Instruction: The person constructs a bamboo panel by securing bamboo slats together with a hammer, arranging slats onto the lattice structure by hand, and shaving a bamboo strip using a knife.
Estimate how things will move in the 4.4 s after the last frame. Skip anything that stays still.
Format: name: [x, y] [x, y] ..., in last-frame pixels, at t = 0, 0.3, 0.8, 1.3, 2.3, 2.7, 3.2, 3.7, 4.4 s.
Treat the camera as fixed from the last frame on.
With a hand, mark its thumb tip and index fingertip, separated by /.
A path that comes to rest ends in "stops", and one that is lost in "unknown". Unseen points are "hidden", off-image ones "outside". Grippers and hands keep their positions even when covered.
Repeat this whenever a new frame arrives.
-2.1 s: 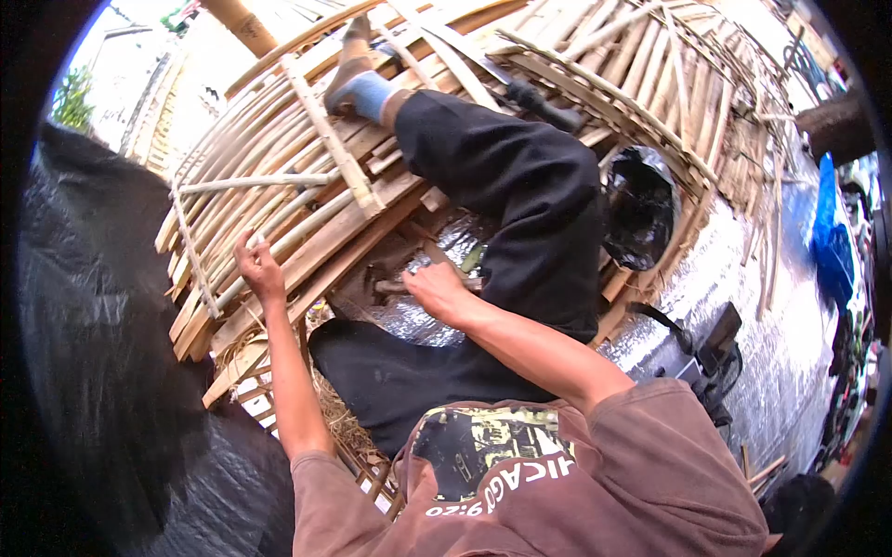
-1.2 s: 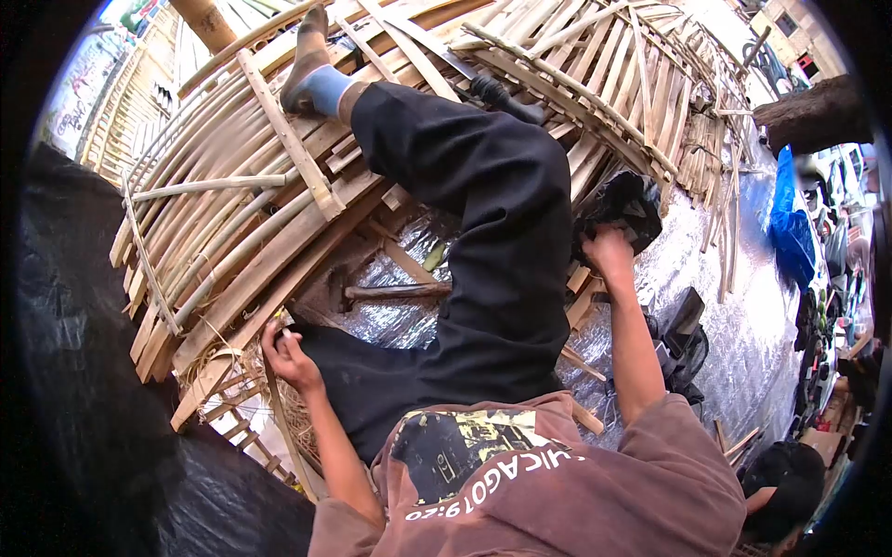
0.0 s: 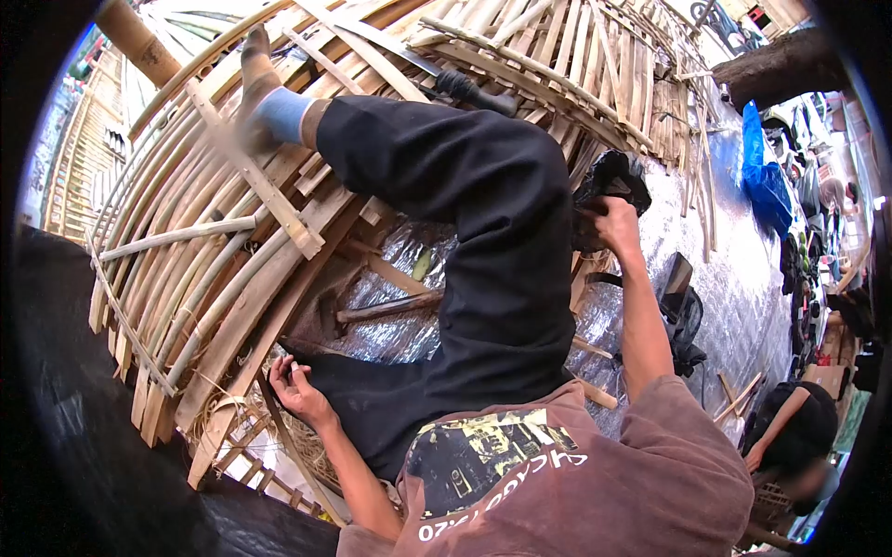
hammer with wooden handle: [385, 309] [385, 309] [385, 309] [385, 309] [385, 309] [385, 309] [374, 314] [334, 280] [258, 209]
small nail: hidden [601, 178] [328, 280] [232, 213] [211, 215] [226, 206] stops
left hand: [292, 367]/[280, 356] [303, 325]/[284, 313] [330, 304]/[317, 284] [235, 211]/[228, 213] [215, 213]/[210, 218] [230, 207]/[220, 205] stops
right hand: [587, 213]/[593, 205] [598, 180]/[604, 174] [335, 298]/[330, 268] [397, 328]/[389, 302] [288, 231]/[299, 222] [343, 322]/[349, 298] [380, 316]/[376, 304] [354, 301]/[355, 287] [251, 221]/[267, 219]

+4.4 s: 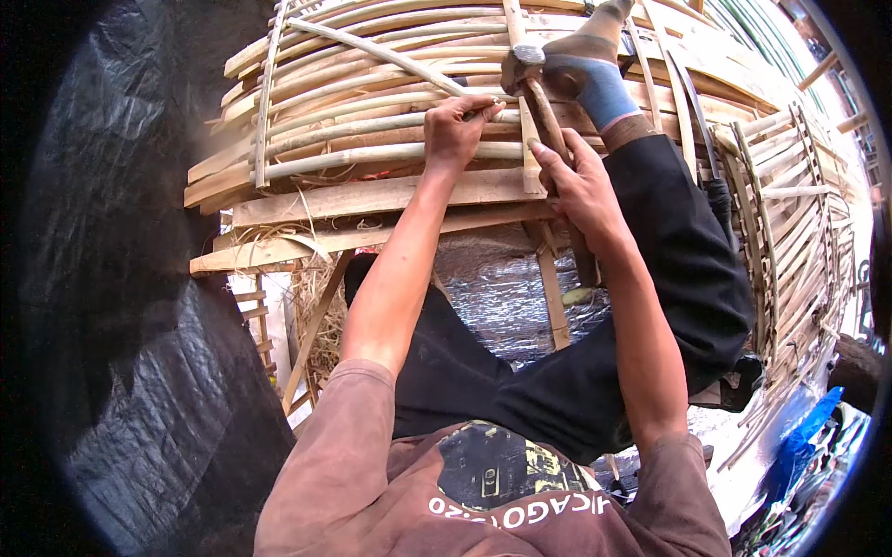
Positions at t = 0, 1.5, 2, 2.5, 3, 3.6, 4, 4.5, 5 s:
hammer with wooden handle: [555, 146] [541, 151] [537, 153] [545, 149] [541, 152] [552, 144] [545, 146] [539, 158] [532, 142]

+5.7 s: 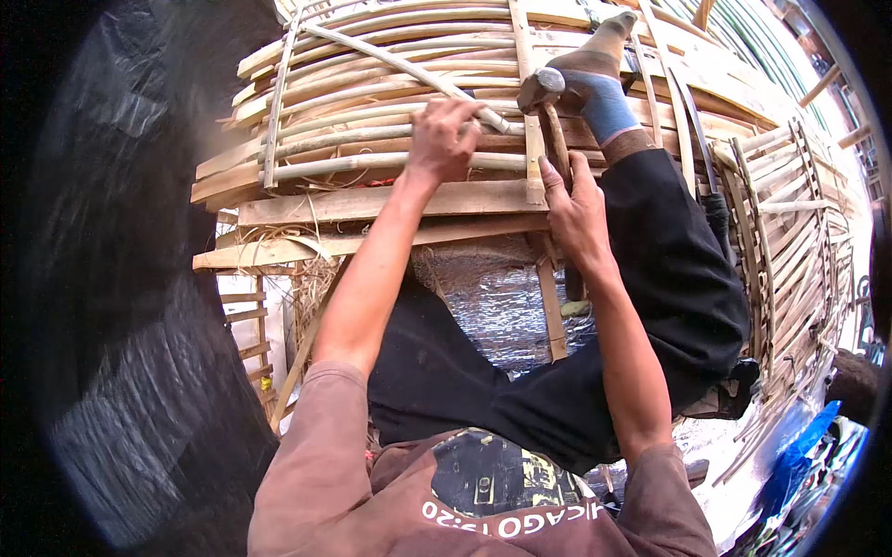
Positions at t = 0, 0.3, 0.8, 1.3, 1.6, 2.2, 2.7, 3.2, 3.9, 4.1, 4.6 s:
hammer with wooden handle: [560, 160] [544, 154] [533, 155] [544, 145] [532, 160] [582, 175] [544, 158] [557, 136] [559, 139] [554, 149] [560, 142]
left hand: [478, 124]/[480, 106] [479, 81]/[480, 63] unknown
right hand: [544, 163]/[555, 163] [531, 157]/[543, 161] [520, 157]/[535, 162] [531, 149]/[543, 149] [522, 167]/[539, 166] [568, 176]/[570, 184] [529, 160]/[541, 164] [535, 139]/[543, 142] [539, 136]/[545, 139] [536, 149]/[545, 152] [537, 137]/[545, 138]

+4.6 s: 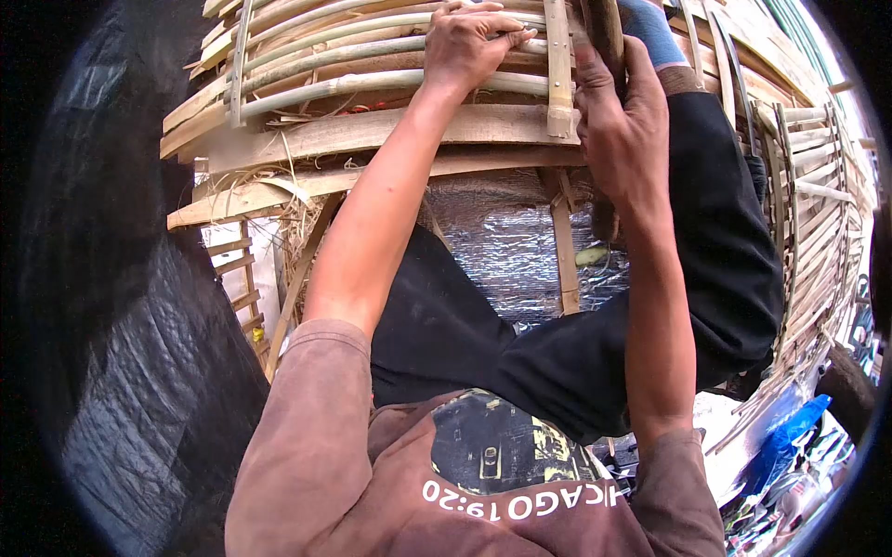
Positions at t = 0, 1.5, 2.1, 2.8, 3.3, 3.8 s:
hammer with wooden handle: [609, 63] [619, 61] [607, 66] [605, 72] [622, 90] [574, 73]
left hand: [523, 33]/[520, 27] [527, 31]/[521, 30] [528, 33]/[522, 29] [538, 35]/[523, 24] outside outside
right hand: [581, 51]/[586, 56] [594, 48]/[596, 64] [581, 51]/[590, 59] [576, 56]/[585, 78] [609, 81]/[603, 105] [557, 69]/[566, 90]

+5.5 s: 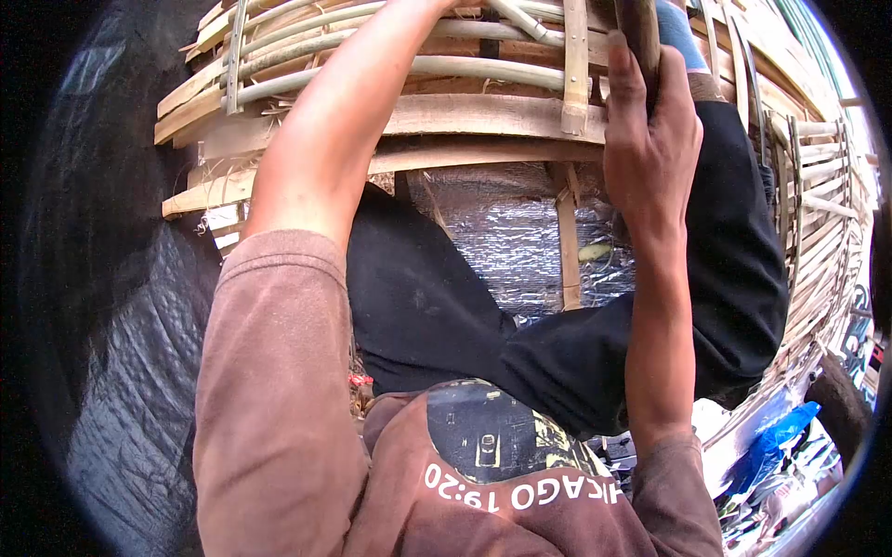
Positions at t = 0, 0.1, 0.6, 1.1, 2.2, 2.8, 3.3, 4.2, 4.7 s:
hammer with wooden handle: [643, 58] [645, 68] [663, 115] [632, 60] [665, 61] [632, 61] [686, 118] [736, 176] [769, 197]
left hand: outside outside [544, 26]/[540, 20] [552, 24]/[543, 18] [538, 23]/[535, 15] [548, 24]/[541, 16] [543, 55]/[531, 10] [534, 58]/[503, 10] [512, 41]/[492, 2]
right hand: [616, 59]/[631, 80] [618, 76]/[627, 93] [647, 117]/[637, 132] [614, 46]/[616, 69] [631, 20]/[618, 35] [623, 44]/[622, 60] [685, 89]/[666, 111] [756, 140]/[731, 151] [804, 167]/[777, 153]

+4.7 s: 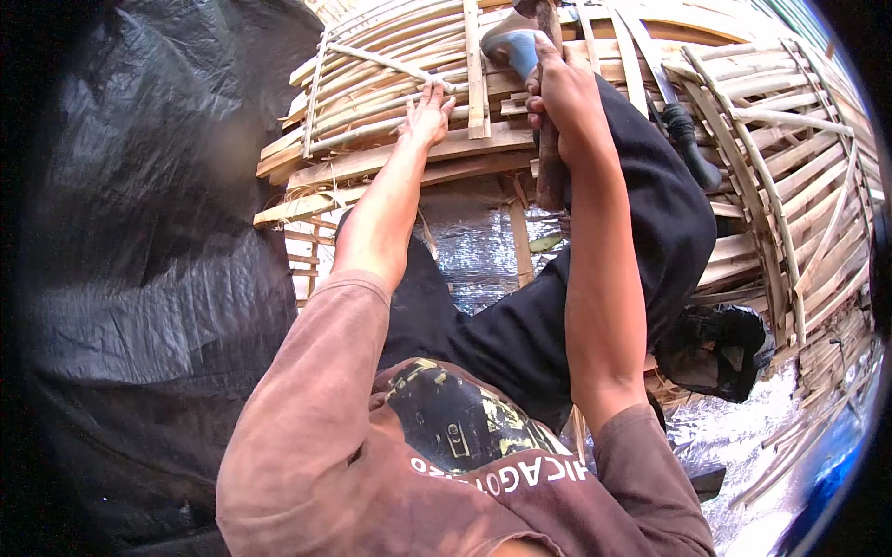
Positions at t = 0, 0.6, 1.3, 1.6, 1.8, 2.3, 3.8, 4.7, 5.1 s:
hammer with wooden handle: [552, 84] [554, 84] [555, 108] [540, 106] [543, 113] [535, 107] [498, 87] [442, 84] [437, 72]
left hand: [452, 100]/[440, 79] [450, 101]/[440, 80] [452, 105]/[444, 87] [452, 106]/[445, 87] [452, 106]/[445, 87] [444, 93]/[442, 81] [456, 88]/[448, 75] [456, 86]/[453, 83] [458, 102]/[416, 74]
right hand: [536, 39]/[533, 54] [537, 46]/[539, 65] [532, 74]/[541, 85] [513, 75]/[524, 87] [515, 89]/[529, 100] [510, 86]/[524, 100] [476, 84]/[490, 94] [426, 84]/[444, 80] [422, 77]/[441, 72]

